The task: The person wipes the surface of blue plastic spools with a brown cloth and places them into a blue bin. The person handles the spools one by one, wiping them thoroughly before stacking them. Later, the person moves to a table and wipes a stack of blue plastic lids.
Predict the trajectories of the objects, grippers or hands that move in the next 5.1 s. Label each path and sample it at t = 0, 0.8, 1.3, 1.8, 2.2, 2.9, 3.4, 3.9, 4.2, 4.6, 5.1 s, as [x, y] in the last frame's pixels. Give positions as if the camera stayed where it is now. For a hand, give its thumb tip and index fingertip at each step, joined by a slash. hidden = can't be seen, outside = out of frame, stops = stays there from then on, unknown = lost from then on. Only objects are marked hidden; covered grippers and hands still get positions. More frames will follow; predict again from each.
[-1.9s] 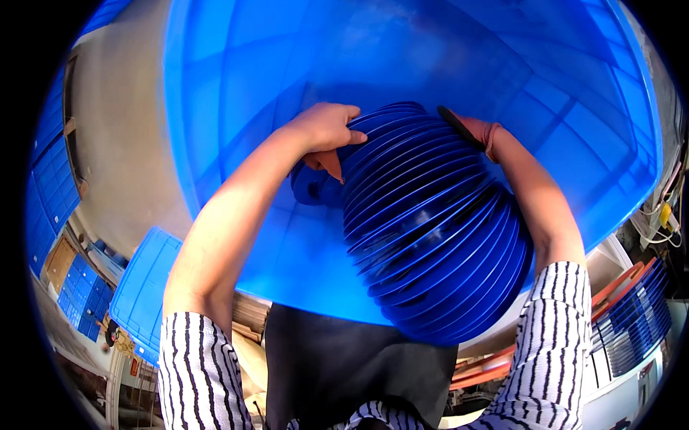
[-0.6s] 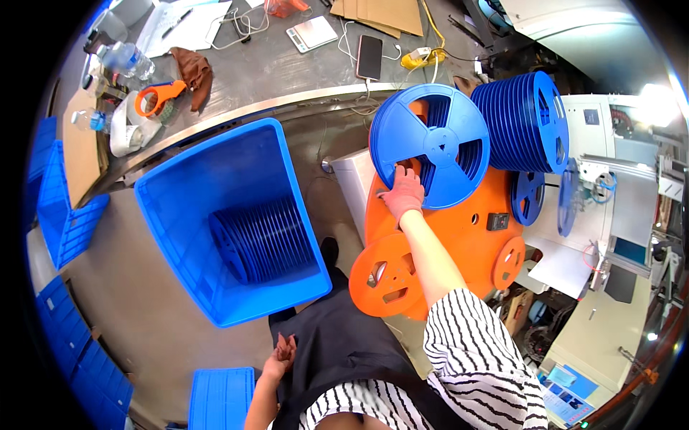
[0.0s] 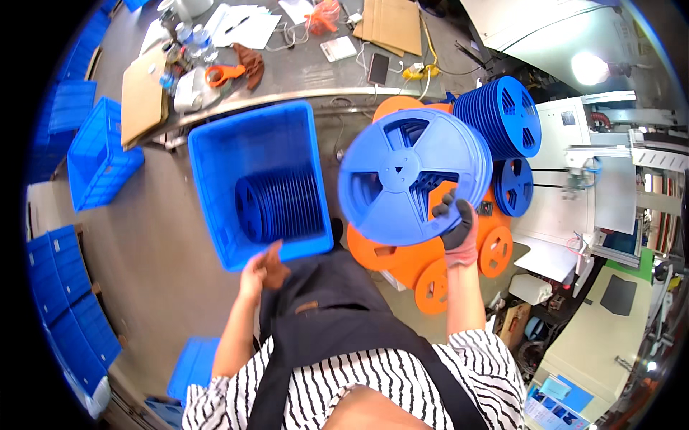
brown cloth: [273, 269] [233, 241] [233, 275] [209, 312] [210, 307] [230, 242] [211, 259] [213, 285] [214, 295] [210, 294] [231, 249]
blue plastic spool: [407, 175] [303, 283] [303, 262] [221, 227] [214, 227] [226, 218] hidden hidden hidden hidden hidden
blue plastic spool: hidden hidden hidden [355, 257] [343, 252] [358, 235] [315, 237] [260, 218] [244, 231] [227, 229] [226, 226]
blue plastic spool: hidden hidden hidden hidden hidden hidden hidden [347, 245] [365, 249] [358, 244] [343, 237]
left hand: [268, 273]/[270, 252] [252, 260]/[255, 242] [255, 306]/[259, 287] [195, 297]/[202, 288] [193, 282]/[200, 273] [233, 245]/[225, 224] [232, 291]/[244, 281] [221, 277]/[227, 260] [203, 277]/[211, 262] [199, 267]/[203, 256] [231, 236]/[225, 223]
right hand: [459, 203]/[453, 192] [401, 336]/[389, 325] [414, 297]/[388, 277] [399, 270]/[383, 253] [397, 260]/[381, 250] [480, 299]/[438, 287] [468, 280]/[416, 276] [404, 238]/[373, 229] [406, 246]/[388, 241] [414, 247]/[395, 239] [437, 272]/[400, 251]

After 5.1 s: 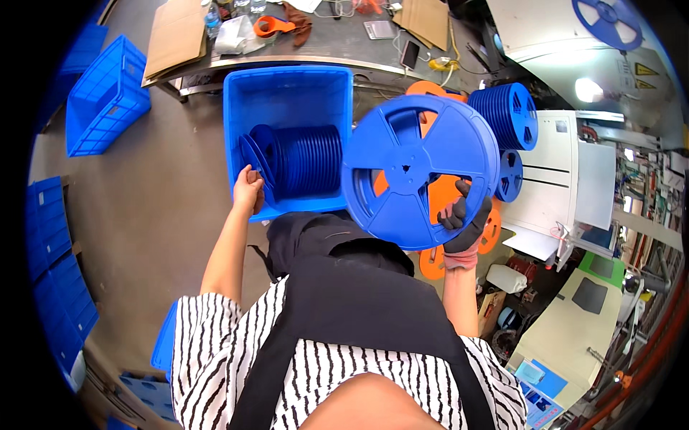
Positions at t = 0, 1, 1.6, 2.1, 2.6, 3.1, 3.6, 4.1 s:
brown cloth: [257, 193] [367, 187] [263, 215] [283, 239] [255, 235] [251, 199] [250, 173] [305, 167]
blue plastic spool: [415, 171] [387, 181] [392, 169] [320, 143] [289, 148] [246, 156] hidden hidden
blue plastic spool: hidden hidden hidden [438, 155] [422, 165] [410, 161] [397, 147] [380, 150]
left hand: [262, 180]/[254, 166] [354, 233]/[377, 211] [308, 228]/[330, 204] [271, 201]/[276, 187] [243, 204]/[247, 193] [248, 184]/[246, 177] [235, 159]/[235, 148] [298, 190]/[311, 167]
right hand: [491, 199]/[459, 186] [483, 203]/[455, 187] [491, 184]/[457, 166] [466, 169]/[451, 155] [454, 192]/[450, 177] [449, 191]/[443, 182] [465, 204]/[462, 196] [460, 192]/[451, 190]

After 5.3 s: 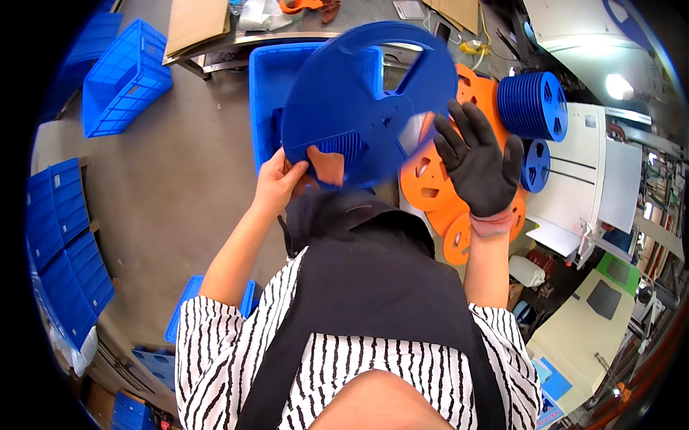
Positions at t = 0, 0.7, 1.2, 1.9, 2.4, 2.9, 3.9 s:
brown cloth: [323, 167] [270, 181] [297, 199] [322, 215] [326, 221] [314, 203] [346, 124]
blue plastic spool: [371, 107] [305, 131] [267, 138] hidden hidden hidden hidden
blue plastic spool: [553, 106] [553, 106] [553, 106] [574, 101] [560, 100] [570, 117] [422, 173]
left hand: [309, 167]/[312, 149] [263, 174]/[267, 162] [270, 154]/[269, 151] [329, 218]/[329, 216] [330, 226]/[323, 226] [312, 209]/[310, 207] [348, 158]/[357, 133]
right hand: [516, 136]/[469, 108] [474, 168]/[457, 158] [462, 179]/[447, 169] [540, 84]/[550, 92] [509, 93]/[511, 99] [511, 134]/[513, 130] [499, 212]/[475, 186]

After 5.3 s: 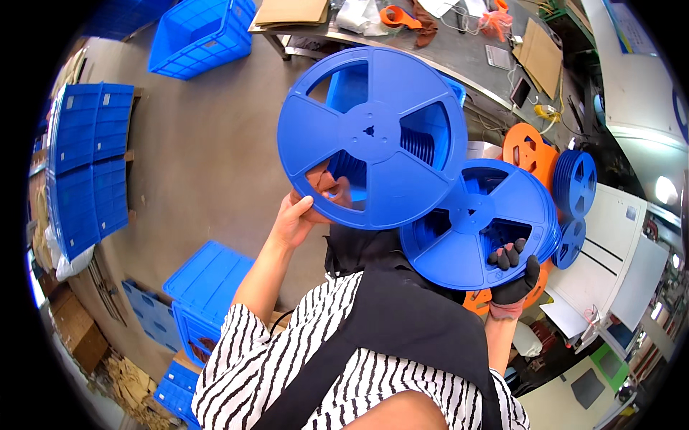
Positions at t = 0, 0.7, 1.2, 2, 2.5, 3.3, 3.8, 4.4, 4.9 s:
brown cloth: [324, 191] [339, 168] [343, 148] [410, 194] [352, 198] [319, 188] [322, 164] [312, 192] [386, 125]
blue plastic spool: [370, 137] [337, 136] hidden hidden hidden hidden hidden hidden hidden
blue plastic spool: [474, 220] [480, 227] [491, 232] [485, 237] [426, 149] [330, 148] [330, 135] hidden hidden
blue plastic spool: hidden hidden hidden hidden [490, 236] [494, 242] [488, 239] [519, 242] [486, 180]
left hand: [312, 196]/[325, 177] [340, 181]/[340, 167] [343, 165]/[341, 152] [397, 230]/[415, 226] [350, 212]/[350, 194] [310, 194]/[316, 182] [314, 178]/[311, 166] [306, 196]/[307, 186] [375, 150]/[376, 125]
right hand: [533, 258]/[521, 247] [531, 269]/[519, 258] [546, 301]/[541, 271] [553, 284]/[540, 252] [529, 268]/[517, 259] [442, 242]/[457, 237] [444, 249]/[461, 240] [500, 264]/[508, 258] [517, 248]/[512, 236]

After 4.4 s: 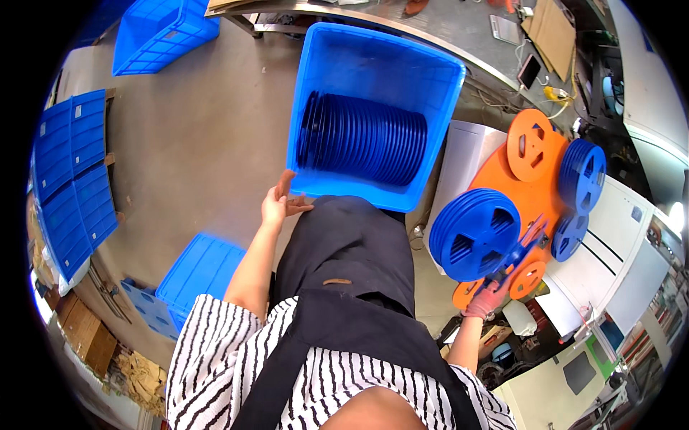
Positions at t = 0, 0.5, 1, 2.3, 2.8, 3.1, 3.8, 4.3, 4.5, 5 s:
brown cloth: [289, 191] [357, 139] [410, 196] [306, 214] [306, 208] [366, 173] [309, 213] [314, 215] [319, 207] [308, 204]
blue plastic spool: [519, 254] [489, 203] [456, 209] [340, 151] [333, 143] [393, 127] hidden hidden hidden hidden
blue plastic spool: [480, 239] [480, 239] [480, 239] [480, 239] [480, 239] [480, 239] [481, 239] [504, 247] [524, 247] [483, 208]
left hand: [282, 198]/[283, 185] [342, 176]/[342, 141] [424, 249]/[455, 226] [301, 196]/[303, 195] [295, 192]/[296, 187] [370, 166]/[368, 166] [309, 205]/[308, 196] [314, 210]/[319, 195] [322, 203]/[327, 189] [306, 193]/[310, 176]
right hand: [496, 277]/[506, 269] [516, 285]/[513, 273] [507, 280]/[500, 269] [410, 156]/[427, 155] [379, 165]/[396, 156] [362, 167]/[376, 157] [436, 246]/[465, 246] [490, 281]/[499, 279] [524, 318]/[522, 306] [512, 302]/[513, 288]

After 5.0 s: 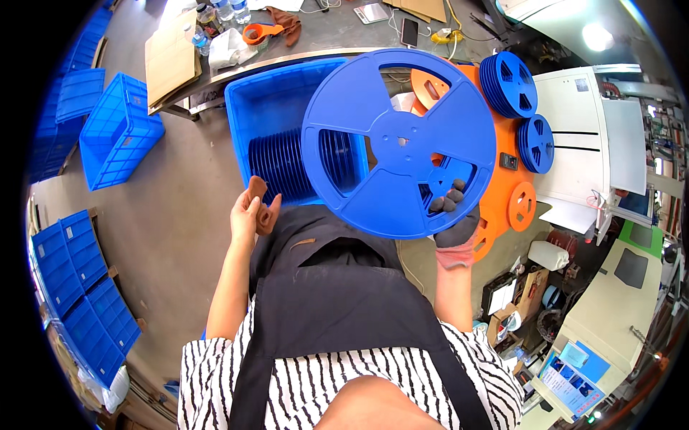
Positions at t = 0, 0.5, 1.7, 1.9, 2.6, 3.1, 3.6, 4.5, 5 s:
brown cloth: [263, 206] [269, 192] [299, 206] [316, 182] [330, 207] [297, 238] [285, 232] [265, 238] [272, 189]
blue plastic spool: [401, 143] [383, 151] [304, 138] [319, 128] hidden hidden hidden hidden hidden
blue plastic spool: [447, 181] [447, 181] [447, 181] [447, 181] [447, 181] [428, 169] [459, 158] [371, 135] [310, 141]
left hand: [257, 197]/[257, 186] [295, 206]/[313, 178] [290, 180]/[295, 179] [308, 161]/[313, 164] [326, 195]/[321, 187] [291, 232]/[288, 227] [280, 223]/[279, 219] [258, 232]/[261, 229] [292, 216]/[299, 188]
right hand: [467, 195]/[459, 182] [462, 181]/[445, 177] [470, 197]/[446, 193] [467, 201]/[442, 201] [457, 195]/[440, 196] [397, 216]/[408, 198] [472, 195]/[471, 188] [476, 173]/[460, 163] [411, 132]/[394, 134]

